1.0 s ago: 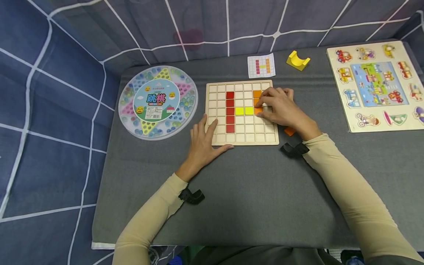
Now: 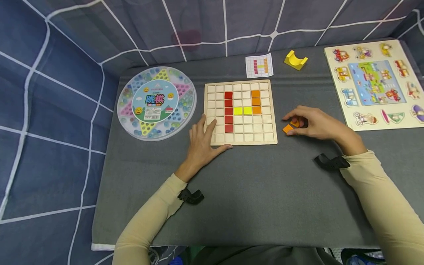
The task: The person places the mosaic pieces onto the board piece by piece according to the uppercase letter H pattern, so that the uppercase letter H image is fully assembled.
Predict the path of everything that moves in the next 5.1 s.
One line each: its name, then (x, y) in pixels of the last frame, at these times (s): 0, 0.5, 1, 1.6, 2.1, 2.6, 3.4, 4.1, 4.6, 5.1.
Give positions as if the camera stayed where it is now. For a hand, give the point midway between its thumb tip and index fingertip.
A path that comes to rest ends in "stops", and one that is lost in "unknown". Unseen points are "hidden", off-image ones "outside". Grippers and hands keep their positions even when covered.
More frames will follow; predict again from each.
orange square mosaic tile: (288, 129) (288, 125) (287, 124) (287, 124) (287, 124) (284, 122) (258, 118) stops
right hand: (288, 126) (287, 127) (287, 125) (287, 125) (287, 125) (285, 123) (258, 119) (256, 120) (259, 120) (292, 120)

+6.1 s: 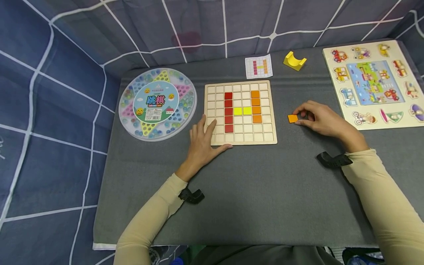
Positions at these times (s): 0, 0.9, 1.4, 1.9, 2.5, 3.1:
orange square mosaic tile: (293, 119) (293, 119) (293, 119) (290, 117) (263, 122) (258, 128)
right hand: (296, 119) (297, 119) (298, 119) (294, 118) (266, 124) (260, 129)

